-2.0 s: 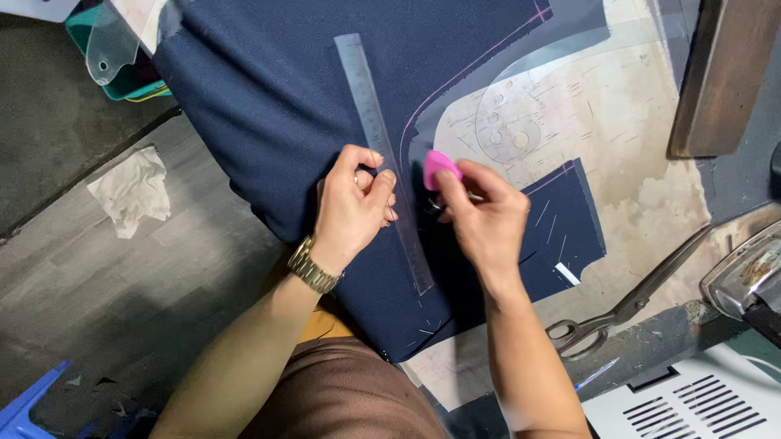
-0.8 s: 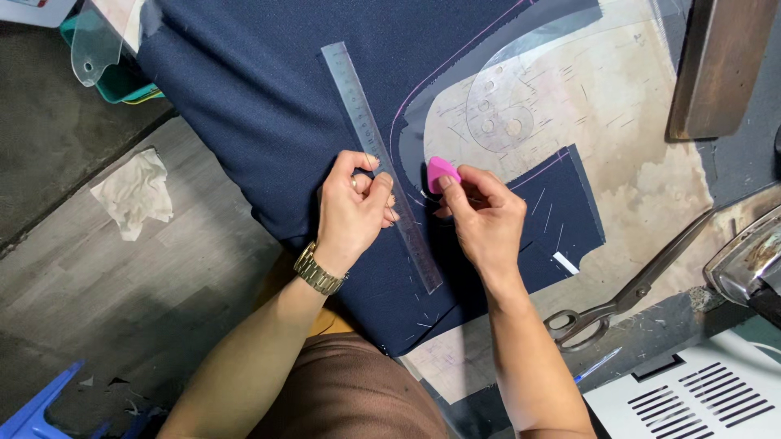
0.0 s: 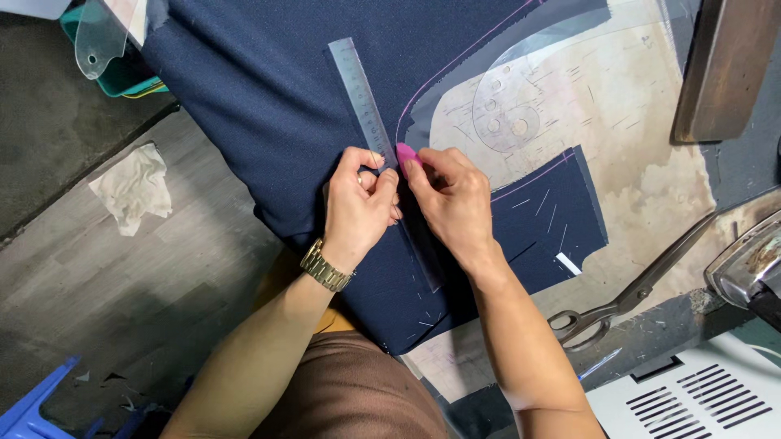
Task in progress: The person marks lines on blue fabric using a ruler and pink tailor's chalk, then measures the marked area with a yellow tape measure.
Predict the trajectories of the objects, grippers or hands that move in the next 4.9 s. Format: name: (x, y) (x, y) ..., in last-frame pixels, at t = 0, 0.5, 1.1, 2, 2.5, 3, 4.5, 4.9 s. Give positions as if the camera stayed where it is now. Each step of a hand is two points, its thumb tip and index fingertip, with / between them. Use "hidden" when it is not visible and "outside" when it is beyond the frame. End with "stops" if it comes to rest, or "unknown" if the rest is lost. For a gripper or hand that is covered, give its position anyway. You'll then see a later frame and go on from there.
clear straight ruler: (386, 163) (389, 175) (385, 170) (298, 161) outside outside (335, 128) (330, 125)
pink tailor's chalk: (406, 156) (460, 185) (411, 169) (544, 279) (472, 275) (462, 264) (486, 226) (466, 206)
left hand: (390, 173)/(384, 165) (394, 182)/(386, 176) (392, 177)/(385, 172) (298, 166)/(289, 145) outside outside (368, 163)/(348, 151) (365, 158)/(344, 152)
right hand: (410, 162)/(415, 155) (460, 189)/(465, 182) (413, 172)/(418, 163) (551, 287)/(545, 288) (468, 274)/(474, 264) (460, 259)/(464, 254) (482, 226)/(483, 225) (465, 211)/(466, 201)

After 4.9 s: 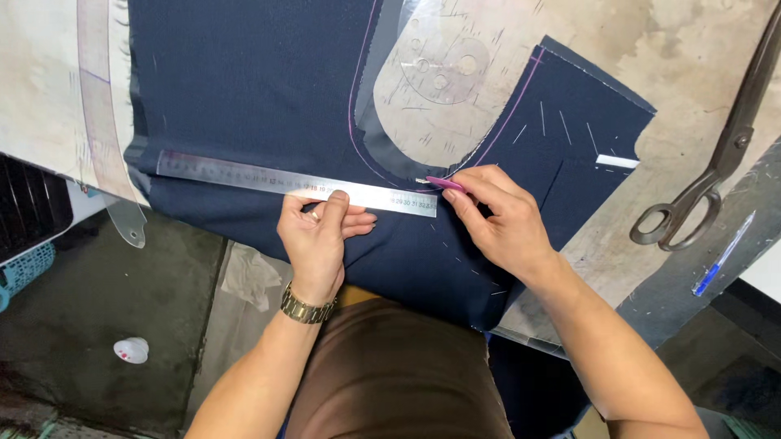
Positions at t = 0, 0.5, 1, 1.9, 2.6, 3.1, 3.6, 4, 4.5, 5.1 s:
clear straight ruler: (298, 184) (293, 184) (289, 182) (281, 177) (277, 172) (274, 166) (269, 159) (267, 156) (258, 140) (251, 126)
pink tailor's chalk: (445, 185) (420, 192) (413, 191) (408, 189) (404, 188) (404, 188) (401, 186) (399, 185) (394, 183) (392, 181)
left hand: (342, 192)/(325, 196) (341, 191)/(325, 197) (340, 189)/(328, 194) (334, 184)/(323, 191) (331, 182)/(319, 187) (328, 180)/(317, 182) (323, 175)/(311, 177) (323, 174)/(311, 175) (314, 163)/(302, 164) (310, 155)/(296, 154)
right hand: (449, 190)/(443, 181) (431, 199)/(420, 187) (425, 198)/(417, 185) (420, 196)/(411, 185) (416, 194)/(407, 183) (416, 194)/(408, 182) (411, 192)/(407, 184) (406, 190)/(403, 182) (402, 189)/(400, 181) (400, 189)/(398, 179)

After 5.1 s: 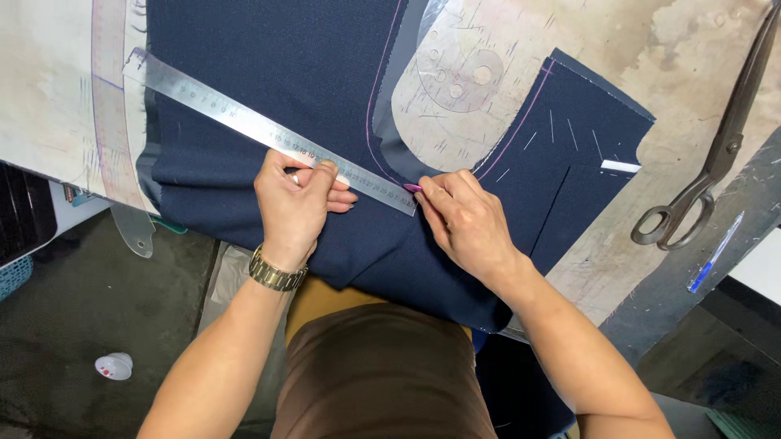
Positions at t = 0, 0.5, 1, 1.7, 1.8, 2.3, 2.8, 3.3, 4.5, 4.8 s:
clear straight ruler: (272, 134) (268, 123) (266, 113) (263, 107) (261, 101) (260, 95) (257, 83) (260, 72) (239, 67) (237, 72)
pink tailor's chalk: (412, 188) (412, 187) (411, 186) (407, 183) (406, 183) (401, 179) (395, 174) (391, 169) (543, 211) (569, 247)
left hand: (330, 163)/(315, 162) (327, 157)/(312, 156) (326, 150)/(309, 149) (324, 147)/(309, 145) (322, 142)/(307, 141) (321, 140)/(308, 137) (319, 132)/(306, 130) (318, 123)/(305, 119) (255, 98)/(256, 109) (253, 115)/(251, 103)
right hand: (420, 195)/(418, 186) (418, 194)/(417, 187) (419, 192)/(418, 184) (413, 189)/(412, 181) (413, 189)/(412, 180) (407, 184)/(407, 177) (401, 179)/(401, 173) (395, 175)/(396, 169) (539, 214)/(537, 213) (565, 251)/(562, 246)

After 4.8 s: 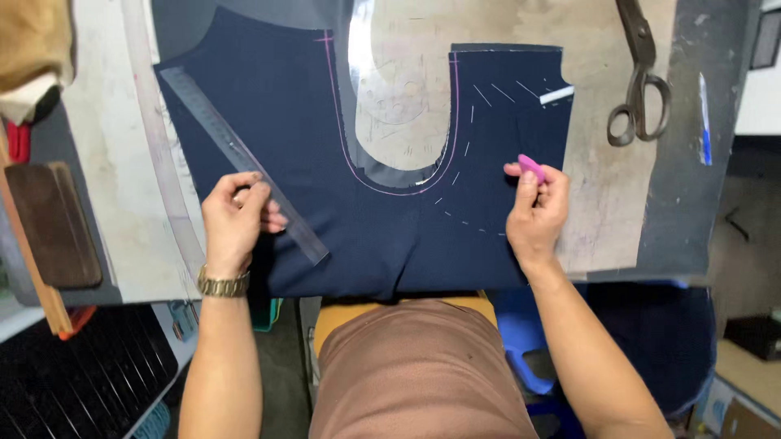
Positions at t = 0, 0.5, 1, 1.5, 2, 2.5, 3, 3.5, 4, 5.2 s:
clear straight ruler: (244, 165) (240, 152) (239, 147) (262, 183) (334, 194) (336, 187) (336, 186) (338, 184) (339, 184) (337, 191)
pink tailor's chalk: (531, 168) (508, 212) (509, 210) (539, 168) (460, 155) (399, 163) (394, 157) (374, 178) stops
left hand: (264, 187)/(261, 181) (246, 178)/(247, 175) (246, 174)/(246, 170) (284, 207)/(277, 198) (362, 209)/(338, 201) (360, 202)/(342, 193) (360, 200)/(342, 191) (360, 199)/(342, 188) (360, 199)/(343, 190) (360, 200)/(341, 196)
right hand: (529, 173)/(526, 171) (503, 212)/(502, 207) (503, 211)/(505, 201) (536, 168)/(535, 163) (459, 161)/(460, 162) (403, 165)/(397, 155) (400, 160)/(393, 147) (378, 179)/(374, 171) (371, 183)/(367, 176) (377, 184)/(370, 177)

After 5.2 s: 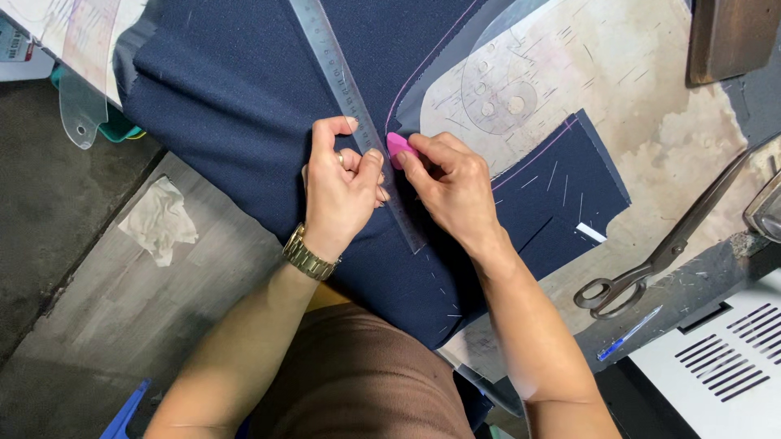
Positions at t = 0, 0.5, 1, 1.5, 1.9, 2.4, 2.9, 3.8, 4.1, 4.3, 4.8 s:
clear straight ruler: (358, 118) (349, 124) (353, 122) (353, 122) (347, 130) (347, 128) (345, 126) (349, 143) (348, 144) (354, 160) (353, 160)
pink tailor's chalk: (400, 149) (424, 154) (406, 154) (399, 155) (425, 162) (407, 162) (400, 160) (406, 169) (403, 174) (428, 177) (408, 176)
left hand: (371, 152)/(356, 127) (371, 163)/(355, 141) (375, 163)/(357, 139) (375, 161)/(357, 138) (374, 167)/(355, 147) (376, 166)/(356, 146) (374, 163)/(355, 146) (381, 174)/(359, 160) (380, 176)/(359, 160) (384, 185)/(363, 174) (385, 185)/(364, 176)
right hand: (402, 155)/(403, 141) (422, 163)/(423, 148) (406, 161)/(406, 145) (403, 161)/(401, 147) (426, 169)/(427, 154) (408, 168)/(407, 152) (402, 168)/(401, 156) (413, 176)/(408, 163) (411, 187)/(404, 174) (434, 183)/(427, 169) (413, 188)/(403, 172)

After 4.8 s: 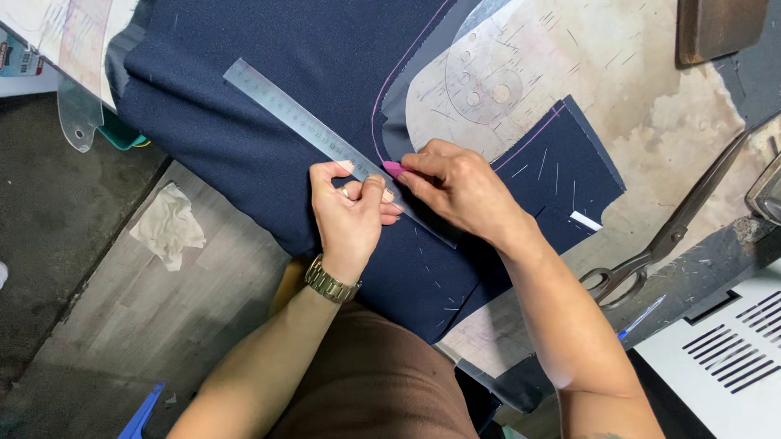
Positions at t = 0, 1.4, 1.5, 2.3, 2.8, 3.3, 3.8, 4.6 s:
clear straight ruler: (342, 155) (286, 150) (255, 108) (262, 38) outside outside stops
pink tailor's chalk: (394, 168) (581, 226) (585, 246) (460, 273) (459, 273) (452, 278) (421, 287) (346, 292)
left hand: (374, 179)/(354, 171) (316, 191)/(296, 163) (275, 172)/(261, 135) (205, 25)/(225, 20) outside outside (251, 254)/(267, 255) outside
right hand: (400, 179)/(389, 165) (580, 237)/(579, 242) (592, 256)/(586, 265) (456, 268)/(461, 263) (458, 272)/(460, 266) (451, 276)/(454, 268) (418, 288)/(418, 279) (344, 293)/(346, 282)

